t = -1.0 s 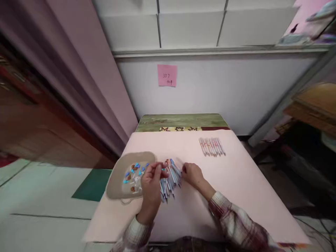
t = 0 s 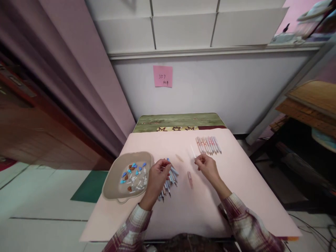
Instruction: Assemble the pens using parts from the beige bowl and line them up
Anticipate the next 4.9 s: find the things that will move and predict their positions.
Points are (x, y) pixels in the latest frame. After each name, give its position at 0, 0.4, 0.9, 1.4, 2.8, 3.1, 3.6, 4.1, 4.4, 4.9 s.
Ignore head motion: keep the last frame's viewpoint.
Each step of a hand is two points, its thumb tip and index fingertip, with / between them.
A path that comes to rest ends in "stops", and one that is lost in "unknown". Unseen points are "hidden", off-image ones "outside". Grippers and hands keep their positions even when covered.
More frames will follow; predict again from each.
thin white pen refill: (193, 154) (211, 163) (197, 171) (191, 174) (177, 172) (182, 181) (187, 191) hidden hidden hidden
pink pen barrel: (190, 179) (187, 172) (183, 162) (181, 170) (159, 166) (170, 177) (175, 187) (176, 198) (177, 199) (179, 197)
translucent pale pink pen grip: (180, 158) (180, 158) (180, 158) (180, 158) (190, 178) (193, 187) (197, 197) (191, 204) stops
left hand: (172, 165)/(171, 166) (194, 181)/(193, 182) (181, 160)/(183, 162) (183, 167)/(183, 169) (161, 165)/(162, 166) (174, 176)/(174, 176) (177, 185)/(177, 185) (176, 194)/(175, 193) stops
right hand: (195, 160)/(196, 163) (213, 171)/(212, 172) (207, 180)/(206, 182) (196, 178)/(194, 176) (190, 180)/(188, 175) (192, 189)/(194, 184) (195, 199)/(199, 197) (194, 209)/(196, 206) (194, 209)/(196, 213) (191, 208)/(194, 201)

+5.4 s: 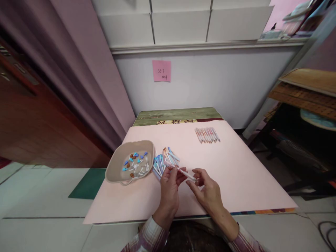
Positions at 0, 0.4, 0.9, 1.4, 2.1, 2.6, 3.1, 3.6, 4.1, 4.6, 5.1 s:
pink pen barrel: (180, 171) (180, 168) (180, 170) (194, 135) stops
translucent pale pink pen grip: (192, 178) (189, 177) (185, 176) hidden hidden hidden hidden hidden hidden hidden hidden
light blue pen body: hidden hidden hidden (174, 155) (174, 155) (174, 155) (174, 155) (174, 157) (179, 147) (180, 152) (177, 150)
blue pen top section: hidden hidden hidden hidden hidden (171, 149) (171, 149) (171, 149) (173, 140) (171, 146) (167, 146)
left hand: (177, 166)/(177, 169) (179, 165)/(178, 166) (179, 164)/(178, 164) (191, 178)/(191, 173) (192, 180)/(194, 180) (190, 179)/(193, 181) (177, 175)/(177, 166) (176, 175)/(173, 164) (175, 154)/(172, 151) (177, 146)/(178, 148) (173, 146)/(174, 148)
right hand: (191, 180)/(192, 176) (190, 177)/(191, 182) (187, 179)/(186, 180) (199, 141)/(199, 143) (180, 153)/(181, 155) (184, 157)/(186, 158) (184, 155)/(185, 156) (177, 162)/(179, 163) (186, 153)/(186, 156) (185, 151)/(182, 160) unknown

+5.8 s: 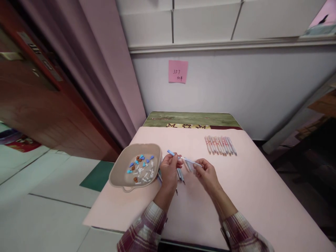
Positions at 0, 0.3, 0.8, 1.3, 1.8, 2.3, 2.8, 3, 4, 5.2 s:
light blue pen body: (193, 163) (190, 165) (194, 164) (187, 171) (186, 171) (186, 171) (186, 171) (186, 171) hidden hidden
blue pen top section: (171, 153) (173, 155) (175, 163) (174, 158) (146, 152) (141, 152) (163, 159) (176, 165) hidden hidden
bunch of blue and brown pens: (169, 177) (169, 177) (169, 177) (169, 177) (169, 177) (169, 177) (169, 177) (169, 177) (172, 170) (172, 165)
left hand: (177, 154)/(175, 154) (177, 160)/(171, 151) (177, 166)/(176, 161) (176, 161)/(175, 162) (149, 157)/(145, 152) (144, 156)/(137, 145) (166, 164)/(160, 156) (178, 169)/(175, 159) (185, 164)/(183, 159) (173, 184)/(168, 169)
right hand: (194, 165)/(196, 167) (195, 165)/(196, 172) (196, 167)/(196, 166) (192, 168)/(194, 171) (192, 168)/(193, 173) (192, 169)/(193, 173) (191, 171)/(193, 174) (188, 175)/(191, 176) (194, 164)/(195, 169) (188, 167)/(189, 161)

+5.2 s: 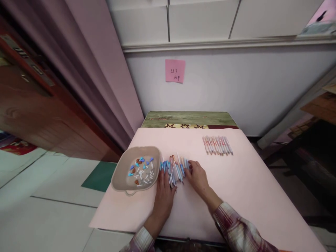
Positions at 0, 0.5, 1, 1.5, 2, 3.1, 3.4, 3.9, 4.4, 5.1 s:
bunch of blue and brown pens: (173, 170) (173, 164) (173, 161) (172, 162) (171, 164) (170, 165) (171, 165) (168, 169) (169, 167) (170, 166)
left hand: (173, 185)/(168, 171) (174, 177)/(173, 163) (180, 181)/(181, 167) (179, 180)/(174, 165) (177, 182)/(177, 170) (176, 183)/(178, 177) (174, 181)/(176, 176) (177, 195)/(182, 195) (164, 184)/(169, 174) (168, 180)/(171, 172)
right hand: (188, 168)/(188, 162) (186, 168)/(186, 162) (190, 159)/(188, 157) (188, 162)/(186, 159) (183, 156)/(182, 155) (189, 172)/(183, 171) (194, 170)/(189, 168) (175, 177)/(174, 162) (178, 171)/(175, 166) (181, 169)/(178, 160)

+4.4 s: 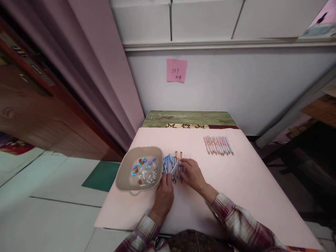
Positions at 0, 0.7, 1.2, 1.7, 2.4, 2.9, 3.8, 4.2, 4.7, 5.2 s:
short pink pen section: hidden hidden hidden hidden hidden hidden hidden (196, 166) (193, 170) (189, 169)
left hand: (167, 183)/(171, 174) (171, 180)/(173, 172) (160, 188)/(160, 181) (154, 188)/(160, 178) (189, 183)/(191, 175) (184, 177)/(188, 169) (182, 192)/(186, 183) (183, 193)/(187, 185) (182, 192)/(186, 184) (182, 191)/(186, 182)
right hand: (181, 171)/(178, 166) (184, 169)/(180, 161) (194, 174)/(194, 171) (189, 181)/(189, 172) (192, 176)/(190, 167) (189, 175)/(188, 166) (187, 156)/(184, 157) (197, 165)/(196, 162) (196, 168)/(194, 169) (190, 172)/(193, 176)

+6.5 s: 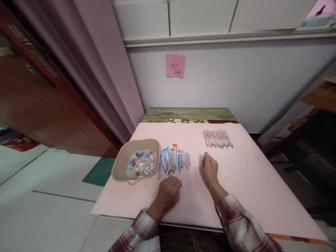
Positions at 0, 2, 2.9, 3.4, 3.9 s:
short pink pen section: (189, 159) (189, 159) (189, 159) (180, 168) (178, 175)
left hand: (175, 186)/(179, 190) (175, 188)/(179, 191) (173, 183)/(179, 185) (181, 170)/(182, 173) (181, 179)/(181, 181)
right hand: (207, 154)/(206, 165) (213, 213)/(207, 205) (187, 160)/(191, 166) (183, 175)/(183, 179) (185, 147)/(185, 149)

